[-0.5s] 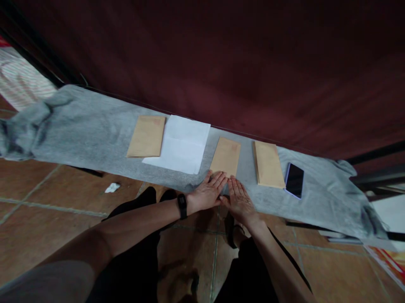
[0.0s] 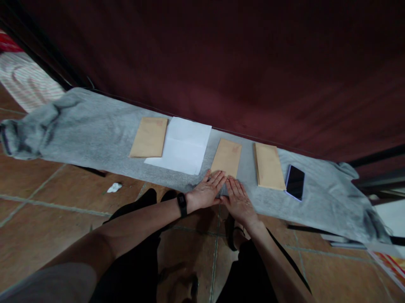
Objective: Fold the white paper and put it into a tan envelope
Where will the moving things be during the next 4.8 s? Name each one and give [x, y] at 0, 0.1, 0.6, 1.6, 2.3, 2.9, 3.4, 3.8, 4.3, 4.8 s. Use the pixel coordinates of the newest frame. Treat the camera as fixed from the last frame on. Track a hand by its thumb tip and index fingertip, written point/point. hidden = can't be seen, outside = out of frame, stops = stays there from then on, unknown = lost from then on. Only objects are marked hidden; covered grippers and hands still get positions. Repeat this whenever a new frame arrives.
left hand: [223, 200]/[226, 179] [222, 200]/[226, 179] [222, 201]/[225, 179] [223, 184]/[227, 174] [230, 165]/[231, 155] [240, 154]/[240, 146] [240, 155]/[242, 147] [234, 164]/[236, 157] [226, 177]/[231, 168] [224, 177]/[228, 168]
right hand: [223, 197]/[227, 181] [223, 197]/[226, 181] [222, 197]/[225, 182] [230, 191]/[225, 180] [229, 181]/[225, 179] stops

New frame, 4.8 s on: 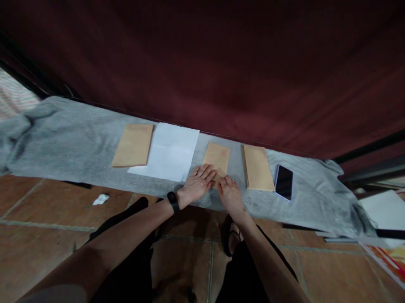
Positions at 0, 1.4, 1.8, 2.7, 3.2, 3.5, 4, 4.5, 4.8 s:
left hand: [212, 182]/[216, 173] [211, 185]/[217, 178] [211, 184]/[217, 177] [208, 183]/[217, 176] [207, 185]/[216, 178] [207, 182]/[214, 174] [220, 167]/[223, 158] [227, 156]/[228, 148] [227, 157]/[230, 150]
right hand: [220, 185]/[218, 185] [222, 184]/[225, 181] [219, 185]/[225, 172] [221, 185]/[220, 176] [217, 189]/[215, 178] [209, 194]/[211, 182] [200, 199]/[211, 183] stops

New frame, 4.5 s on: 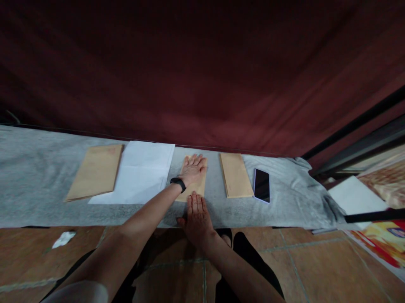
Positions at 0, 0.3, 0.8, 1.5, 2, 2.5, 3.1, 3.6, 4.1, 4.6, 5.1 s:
left hand: [205, 168]/[206, 160] [205, 169]/[208, 161] [205, 171]/[207, 163] [193, 204]/[193, 188] [190, 217]/[190, 195] [190, 221]/[191, 199] [192, 227]/[192, 201] [193, 227]/[191, 201] [193, 227]/[192, 200] [193, 221]/[192, 200] [189, 212]/[193, 195]
right hand: [179, 218]/[190, 198] [178, 218]/[189, 197] [178, 217]/[190, 197] [184, 218]/[188, 199] [191, 221]/[193, 201] [197, 220]/[200, 203] [190, 225]/[193, 204] [198, 223]/[199, 204] [192, 222]/[192, 203] [195, 213]/[190, 203] [196, 212]/[191, 197]

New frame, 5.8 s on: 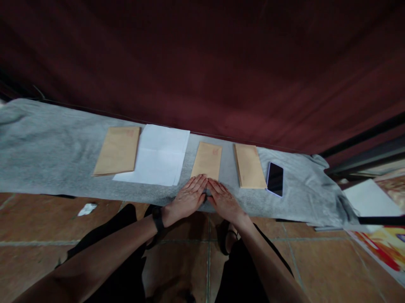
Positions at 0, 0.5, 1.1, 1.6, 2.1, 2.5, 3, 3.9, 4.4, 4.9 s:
left hand: [203, 195]/[208, 181] [203, 195]/[209, 182] [203, 196]/[214, 183] [204, 195]/[222, 183] stops

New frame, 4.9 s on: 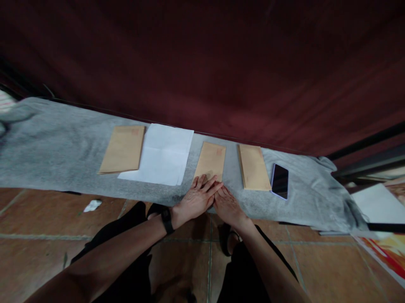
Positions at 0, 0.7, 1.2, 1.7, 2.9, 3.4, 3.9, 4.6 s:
left hand: [212, 196]/[223, 184] [212, 201]/[212, 182] [209, 198]/[210, 181] [209, 204]/[211, 183] [210, 205]/[211, 186] [208, 202]/[208, 184] [200, 194]/[200, 179] [199, 182]/[199, 165]
right hand: [214, 200]/[211, 187] [214, 201]/[211, 185] [210, 191]/[209, 177] [212, 180]/[212, 168] [209, 150]/[212, 143] [204, 177]/[205, 166] [209, 200]/[214, 183] [203, 189]/[208, 177]

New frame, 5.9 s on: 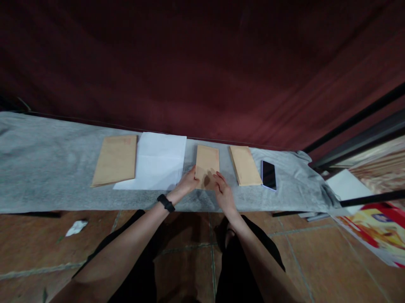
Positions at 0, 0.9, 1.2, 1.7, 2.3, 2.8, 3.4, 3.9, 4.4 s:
left hand: [199, 182]/[203, 169] [214, 161]/[213, 154] [214, 157]/[213, 150] [210, 183]/[214, 174] [213, 204]/[214, 188] [211, 212]/[210, 191] [209, 213]/[208, 191] [207, 213]/[207, 191] [204, 213]/[203, 191]
right hand: [216, 185]/[211, 176] [204, 192]/[208, 179] [204, 192]/[208, 179] [218, 186]/[216, 178] [218, 186]/[217, 178] [220, 186]/[221, 178] [206, 198]/[207, 184] [211, 197]/[216, 183] [211, 197]/[216, 183]

